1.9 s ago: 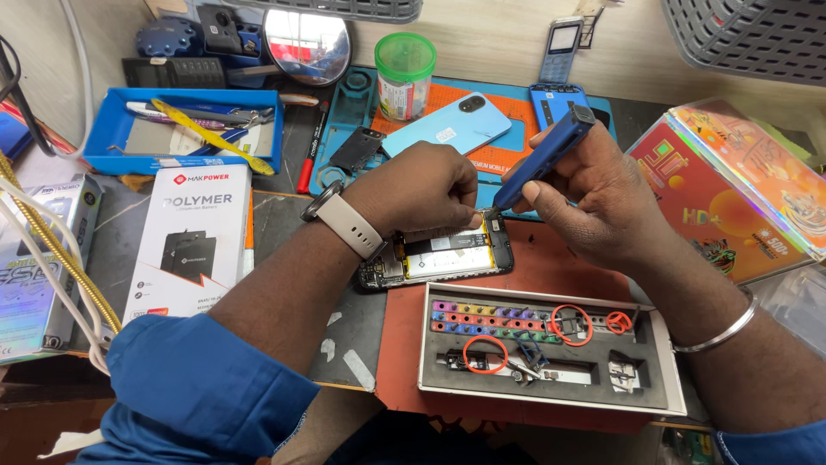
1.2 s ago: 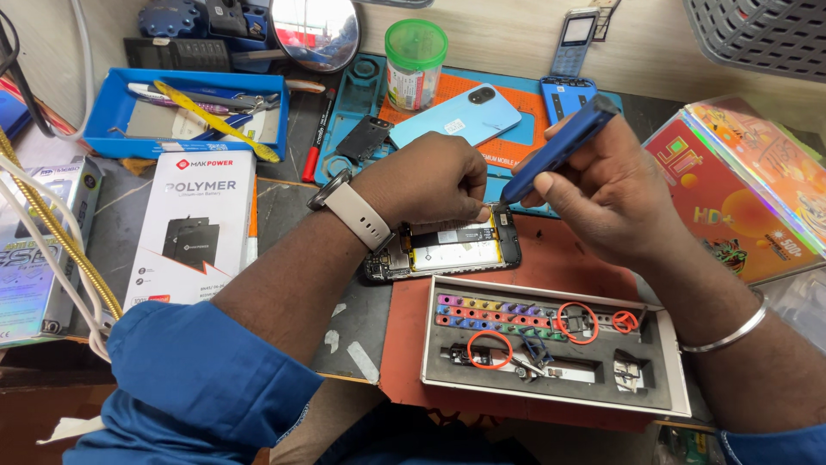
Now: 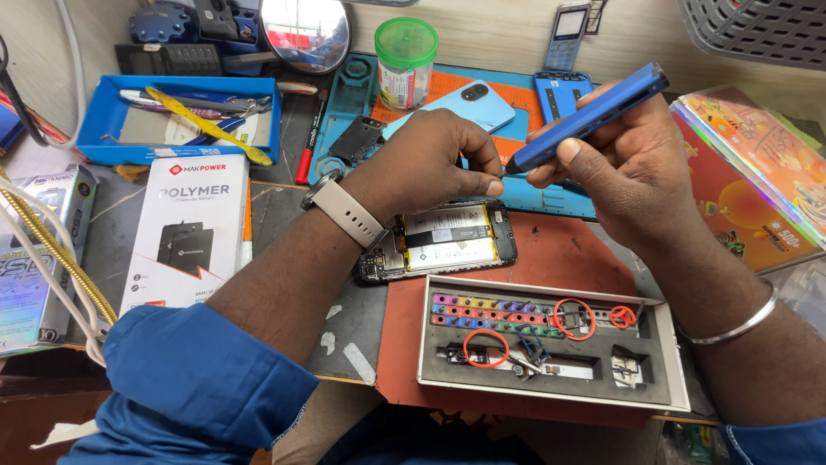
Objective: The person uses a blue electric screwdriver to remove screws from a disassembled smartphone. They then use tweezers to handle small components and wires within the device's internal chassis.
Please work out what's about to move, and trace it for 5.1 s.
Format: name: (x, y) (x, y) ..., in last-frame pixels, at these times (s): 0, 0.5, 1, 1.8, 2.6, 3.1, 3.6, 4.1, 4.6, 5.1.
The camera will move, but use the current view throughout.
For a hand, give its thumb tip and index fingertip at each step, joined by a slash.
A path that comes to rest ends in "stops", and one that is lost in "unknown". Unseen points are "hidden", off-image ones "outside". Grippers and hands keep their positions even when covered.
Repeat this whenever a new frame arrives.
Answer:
blue electric screwdriver: (586, 119) (595, 115) (551, 155) (542, 163) (537, 166) (576, 132) (547, 158) (540, 165) (576, 141) (604, 114)
thin metal screwdriver bit: (501, 174) (505, 170) hidden hidden hidden (512, 200) (511, 202) (510, 203) (509, 205) (528, 171)
left hand: (496, 195)/(489, 183) (497, 190)/(485, 177) (477, 197)/(465, 188) (477, 197)/(463, 188) (477, 195)/(463, 187) (474, 194)/(465, 184) (477, 196)/(462, 189) (478, 198)/(464, 189) (480, 196)/(470, 186) (509, 202)/(497, 189)
right hand: (571, 149)/(588, 102) (576, 145)/(597, 106) (551, 177)/(545, 144) (541, 185)/(543, 162) (533, 187)/(533, 163) (571, 149)/(573, 117) (541, 181)/(536, 141) (539, 187)/(537, 163) (569, 158)/(577, 129) (613, 117)/(621, 99)

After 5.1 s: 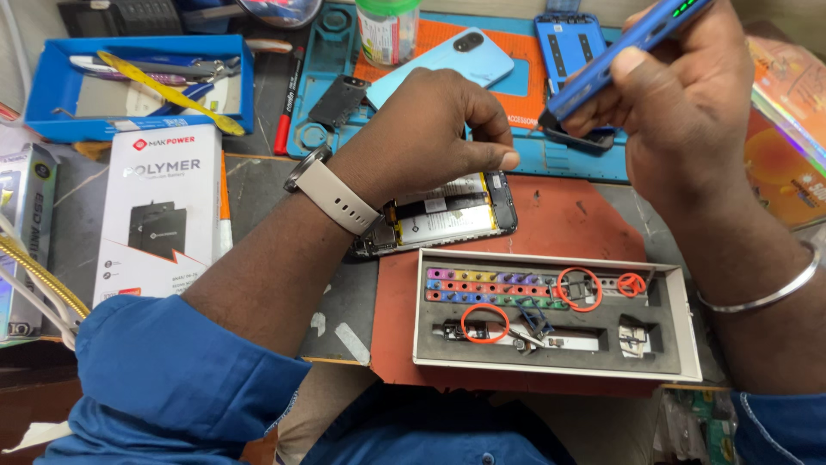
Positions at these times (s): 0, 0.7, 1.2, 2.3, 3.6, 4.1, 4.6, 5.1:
blue electric screwdriver: (619, 58) (587, 79) (636, 55) (573, 88) (565, 92) (567, 95) stops
left hand: (511, 167)/(497, 153) (520, 141)/(508, 136) (511, 161)/(489, 151) (414, 195)/(411, 199) (446, 250)/(440, 250) (425, 238)/(432, 245) (446, 252)/(444, 255) (444, 259)/(434, 256)
right hand: (630, 60)/(640, 39) (623, 68)/(597, 52) (727, 46)/(673, 71) (607, 54)/(589, 72) (598, 58)/(585, 88) (598, 63)/(581, 92) (598, 66)/(578, 91) (607, 63)/(587, 86)

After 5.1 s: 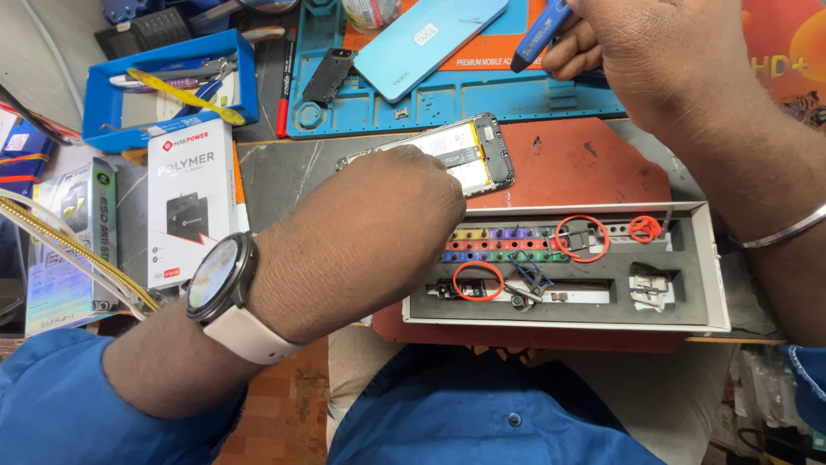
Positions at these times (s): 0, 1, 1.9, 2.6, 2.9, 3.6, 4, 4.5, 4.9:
blue electric screwdriver: (545, 28) (548, 27) (556, 17) (539, 20) (531, 28) (541, 8) (538, 8) outside (508, 45)
thin metal screwdriver bit: hidden hidden (447, 170) (429, 72) (424, 70) (427, 59) (429, 60) (475, 87) (465, 140)
left hand: (423, 232)/(414, 230) (434, 210)/(416, 196) (429, 158)/(419, 157) (401, 71)/(415, 83) (399, 70)/(419, 83) (405, 67)/(423, 79) (410, 68)/(436, 71) (392, 63)/(406, 75) (417, 84)/(414, 100)
right hand: outside/(566, 13) outside/(565, 11) (576, 7)/(555, 16) (539, 42)/outside (531, 51)/(544, 5) (549, 13)/outside (553, 16)/(547, 0) outside (503, 78)/(498, 22)

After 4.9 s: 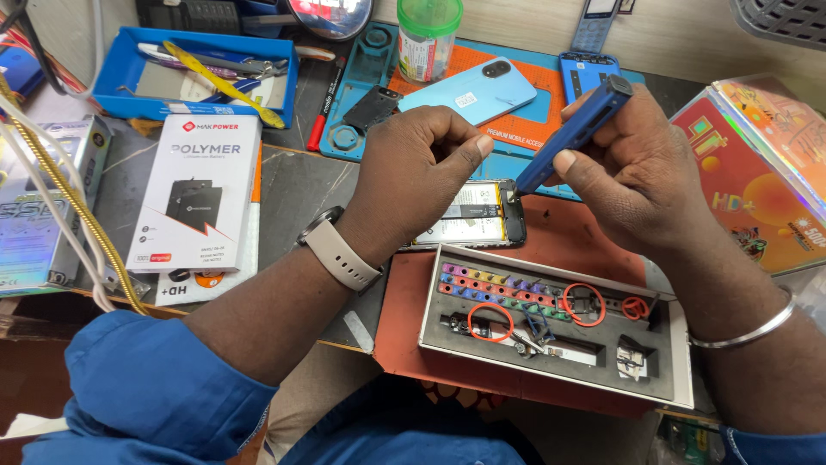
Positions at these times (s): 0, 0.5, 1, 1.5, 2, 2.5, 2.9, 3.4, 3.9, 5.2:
blue electric screwdriver: (574, 134) (565, 142) (558, 147) (579, 135) (570, 138) (569, 142) (570, 144) (560, 144) stops
left hand: (488, 141)/(476, 151) (487, 143)/(475, 152) (488, 143)/(474, 152) (486, 143)/(472, 153) (490, 151)/(477, 155) (493, 151)/(480, 156) (493, 151)/(480, 155) stops
right hand: (564, 159)/(570, 114) (551, 169)/(561, 129) (546, 174)/(560, 127) (564, 163)/(585, 124) (560, 168)/(577, 117) (548, 178)/(570, 122) (550, 178)/(571, 124) (545, 183)/(565, 123) (545, 180)/(565, 122) (550, 173)/(561, 136)

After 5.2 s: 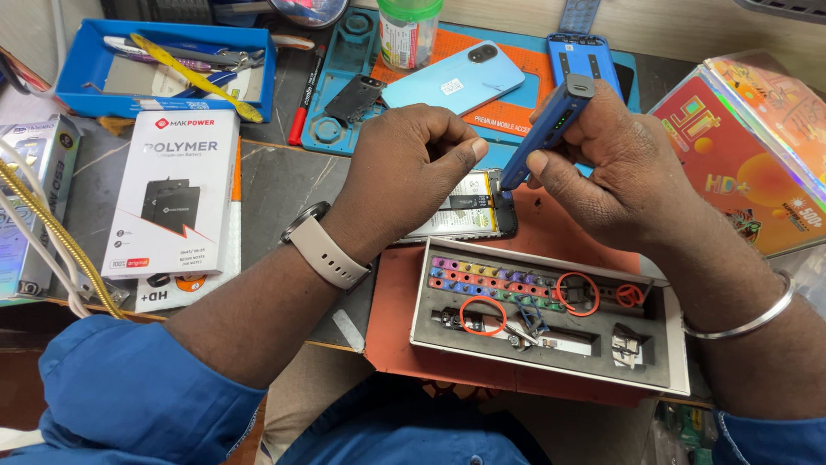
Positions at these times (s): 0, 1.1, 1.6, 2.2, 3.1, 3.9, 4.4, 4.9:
blue electric screwdriver: (547, 132) (600, 91) (597, 91) (592, 92) (591, 113) (578, 121) (571, 125) (574, 125)
left hand: (481, 146)/(471, 151) (486, 172)/(482, 165) (493, 183)/(486, 175) (494, 180)/(490, 171) (489, 180)/(484, 173) (488, 175)/(488, 167) (496, 195)/(493, 181) (483, 162)/(478, 159)
right hand: (538, 161)/(549, 122) (588, 112)/(603, 70) (595, 108)/(606, 68) (603, 97)/(599, 73) (640, 89)/(605, 116) unknown

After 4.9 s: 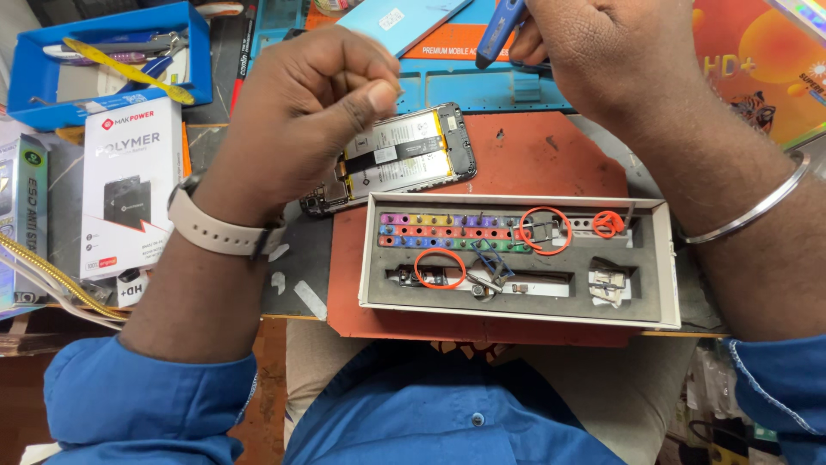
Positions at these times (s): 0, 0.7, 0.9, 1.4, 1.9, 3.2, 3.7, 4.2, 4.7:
thin metal screwdriver bit: hidden (399, 193) (420, 168) (392, 172) (412, 210) (412, 215) (421, 227) stops
thin metal screwdriver bit: hidden hidden hidden hidden hidden hidden (432, 213) (435, 183) (376, 115)
left hand: (392, 94)/(388, 92) (408, 173)/(394, 162) (410, 183)/(393, 166) (403, 188)/(376, 177) (400, 224)/(396, 209) (405, 223)/(400, 213) (424, 234)/(414, 214) (422, 199)/(430, 182) (400, 122)/(398, 108)
right hand: outside/(524, 30) outside/(524, 17) outside/(522, 17) outside/(527, 9) outside/(527, 10) outside/(530, 21) stops

